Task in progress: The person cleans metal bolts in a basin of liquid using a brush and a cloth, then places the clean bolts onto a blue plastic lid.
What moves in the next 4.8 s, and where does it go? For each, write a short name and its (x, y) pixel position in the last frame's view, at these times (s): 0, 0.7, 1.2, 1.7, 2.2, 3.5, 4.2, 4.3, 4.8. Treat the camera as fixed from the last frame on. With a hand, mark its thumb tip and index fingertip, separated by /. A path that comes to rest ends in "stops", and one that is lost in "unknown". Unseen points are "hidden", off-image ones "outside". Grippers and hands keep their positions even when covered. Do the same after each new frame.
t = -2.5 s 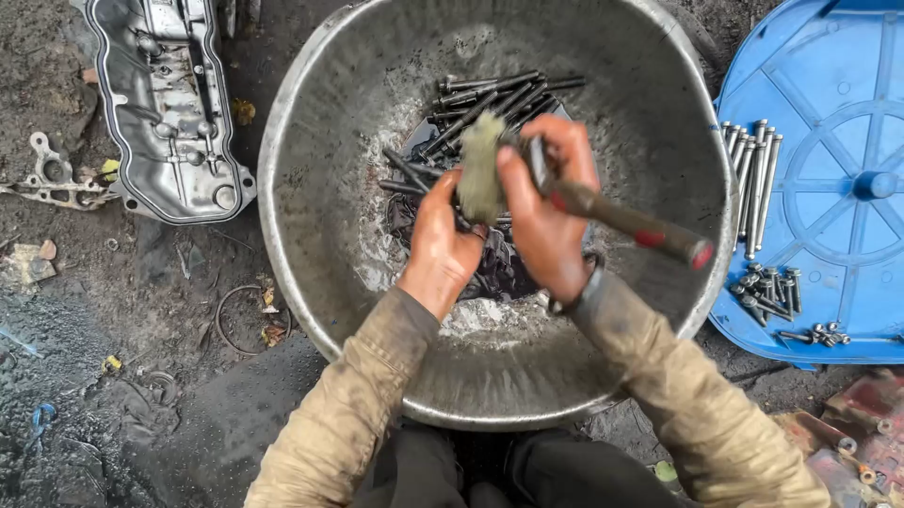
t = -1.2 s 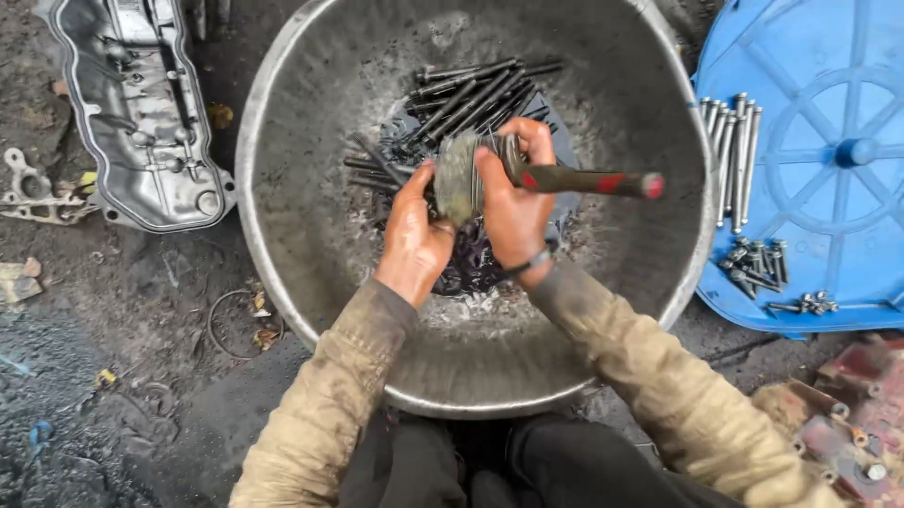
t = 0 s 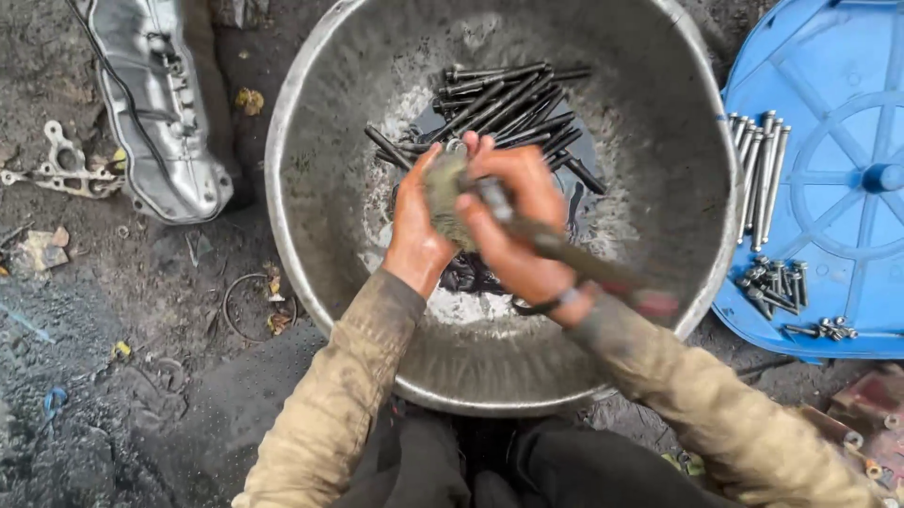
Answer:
paintbrush with red-tipped handle: (525, 229) (563, 234) (527, 211) (584, 143) (544, 232) (532, 227) (556, 206) (544, 204) (595, 162)
bunch of long dark bolts: (410, 159) (418, 181) (408, 171) (406, 185) (462, 161) (418, 179) (452, 181) (455, 184) (449, 189)
left hand: (433, 149)/(465, 143) (426, 162)/(437, 168) (444, 172)/(459, 167) (439, 182)/(438, 190) (444, 206)/(442, 174) (438, 210)/(428, 218) (418, 184)/(433, 145) (412, 176)/(426, 135) (425, 185)/(431, 164)
right hand: (470, 201)/(482, 178) (550, 240)/(546, 216) (472, 181)/(488, 160) (549, 122)/(560, 113) (491, 218)/(502, 196) (491, 223)/(483, 200) (536, 217)/(540, 191) (511, 217)/(516, 195) (529, 155)/(543, 137)

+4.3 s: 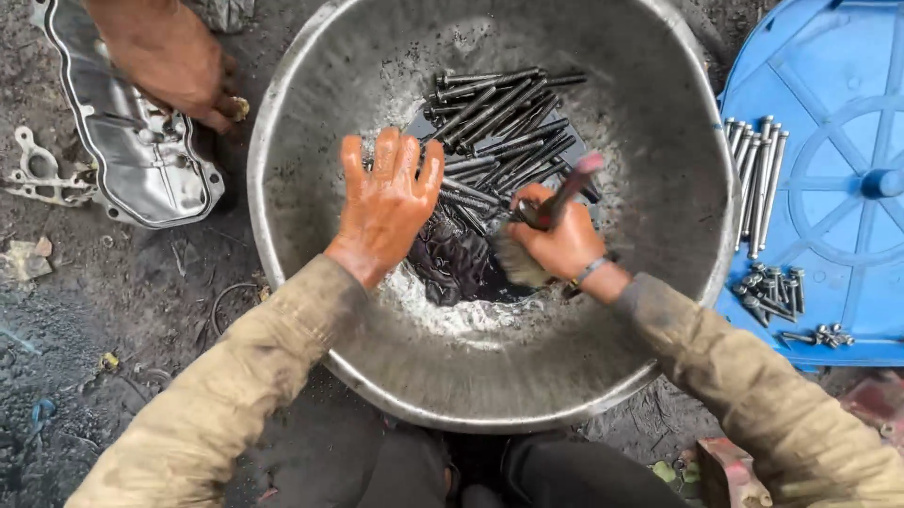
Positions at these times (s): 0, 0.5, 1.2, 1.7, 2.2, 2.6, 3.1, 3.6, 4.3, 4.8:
paintbrush with red-tipped handle: (544, 216) (588, 175) (596, 229) (595, 222) (589, 212) (612, 211) (512, 248) (537, 310) (510, 281) (510, 281)
bunch of long dark bolts: (455, 193) (452, 199) (441, 192) (442, 179) (419, 179) (404, 170) (399, 178) (383, 176) (529, 173) (610, 202)
left hand: (411, 184)/(427, 144) (425, 193)/(431, 173) (459, 207)/(478, 208) (460, 198)/(472, 197) (419, 155)/(441, 172) (432, 159)/(444, 148) (417, 150)/(454, 165) (403, 148)/(418, 148) (489, 216)/(490, 173) (470, 208)/(457, 184)
right hand: (511, 227)/(517, 205) (529, 167)/(543, 150) (527, 214)/(540, 195) (517, 192)/(531, 167) (553, 224)/(559, 202) (534, 175)/(550, 146) (441, 229)/(445, 204) (545, 311)/(515, 268) (504, 180)/(493, 168) (552, 218)/(553, 223)

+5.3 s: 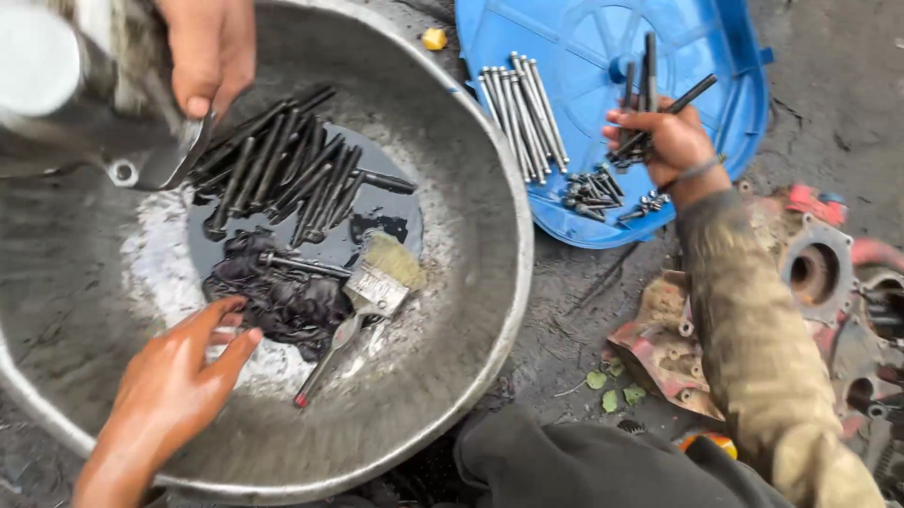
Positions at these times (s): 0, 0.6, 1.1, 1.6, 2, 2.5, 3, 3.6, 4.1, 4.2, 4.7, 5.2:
bunch of long dark bolts: (650, 113) (696, 142) (671, 195) stops
bunch of long dark bolts: hidden hidden hidden hidden (261, 198) (292, 200) (234, 269) (238, 255) (262, 271) (260, 266) (252, 287) (253, 303)
left hand: (258, 332)/(233, 305) (250, 336)/(222, 306) (295, 274)/(270, 255) (310, 224)/(248, 162) (299, 232)/(262, 205) (312, 242)/(315, 219) (173, 207)/(225, 227) (172, 226)/(218, 249) (250, 253)/(269, 253) (248, 258)/(269, 254) (177, 260)/(251, 246) (162, 261)/(252, 260)
right hand: (623, 118)/(622, 106) (679, 141)/(711, 140) unknown

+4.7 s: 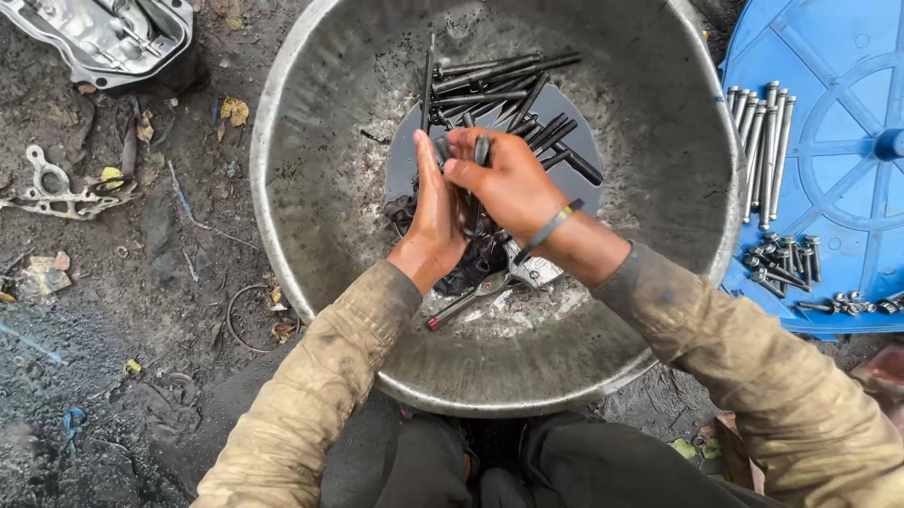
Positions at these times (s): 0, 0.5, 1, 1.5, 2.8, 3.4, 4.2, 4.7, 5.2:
paintbrush with red-tipped handle: (506, 278) (506, 278) (506, 278) (506, 278) (506, 278) (506, 278) (574, 190) (508, 200) (560, 216)
bunch of long dark bolts: (463, 183) (462, 197) (464, 174) (457, 178) (448, 131) (425, 149) (391, 164) (398, 136) (410, 152)
left hand: (418, 131)/(475, 149) (416, 125)/(475, 160) (476, 145)/(491, 159) (437, 124)/(481, 146) (455, 90)/(465, 99) (445, 143)/(453, 143) (404, 135)/(398, 134) (415, 129)/(429, 130) (419, 113)/(418, 120)
right hand: (451, 160)/(446, 143) (460, 163)/(462, 115) (490, 229)/(489, 196) (507, 250)/(490, 227) (508, 213)/(518, 141) (511, 173)/(468, 159) (517, 192)/(546, 185) (473, 201)/(478, 176) (523, 213)/(530, 187)

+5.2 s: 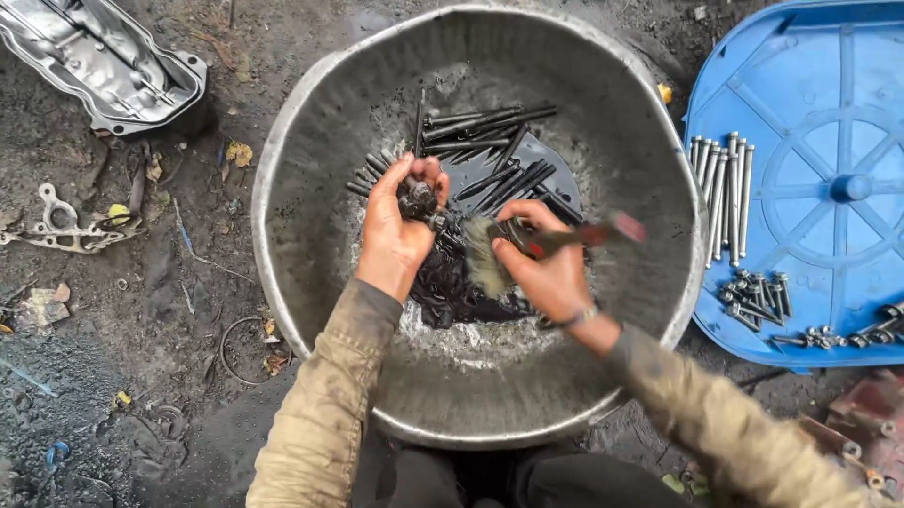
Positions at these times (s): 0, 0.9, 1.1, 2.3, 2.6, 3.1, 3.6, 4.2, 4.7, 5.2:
paintbrush with red-tipped handle: (540, 243) (506, 228) (562, 160) (526, 297) (538, 252) (513, 257) (505, 267) (527, 245) (537, 203) (502, 294)
bunch of long dark bolts: (398, 190) (404, 208) (419, 220) (391, 211) (402, 193) (413, 199) (434, 182) (442, 208) (460, 231) (462, 218)
left hand: (406, 155)/(405, 161) (438, 194)/(449, 189) (431, 197)/(435, 201) (377, 166)/(395, 164) (423, 184)/(423, 172) (434, 185)/(435, 177) (476, 206)/(472, 199) (455, 239)/(456, 216) (465, 271)/(463, 228) (458, 275)/(466, 241)
right hand: (505, 240)/(509, 217) (475, 204)/(477, 194) (522, 153)/(524, 142) (484, 282)/(484, 272) (529, 258)/(521, 238) (462, 259)/(471, 248) (460, 263)/(471, 248) (512, 251)/(509, 225) (477, 203)/(485, 177) (466, 255)/(467, 234)

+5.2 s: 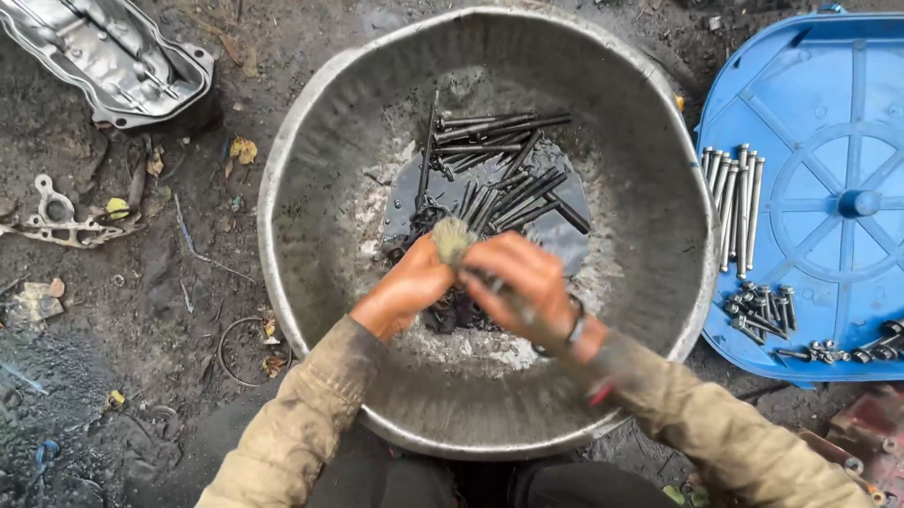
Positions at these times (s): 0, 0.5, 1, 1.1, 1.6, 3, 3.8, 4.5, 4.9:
paintbrush with red-tipped handle: (511, 299) (537, 250) (529, 249) (561, 223) (547, 245) (519, 219) (532, 231) (525, 231) (524, 223)
bunch of long dark bolts: (472, 219) (432, 233) (438, 226) (435, 227) (442, 225) (420, 208) (433, 245) (494, 231) (494, 244)
left hand: (465, 277)/(474, 242) (449, 276)/(449, 231) (443, 290)/(430, 222) (447, 286)/(437, 223) (445, 269)/(437, 222) (433, 258)/(440, 195) (449, 274)/(451, 237) (482, 273)/(459, 234) (495, 293)/(499, 285)
right hand: (476, 258)/(479, 237) (508, 255)/(512, 230) (479, 263)/(469, 231) (478, 249)/(470, 219) (529, 259)/(526, 233) (470, 222)/(473, 208) (489, 256)/(494, 225) (489, 218)/(492, 198) (500, 219)/(495, 191)

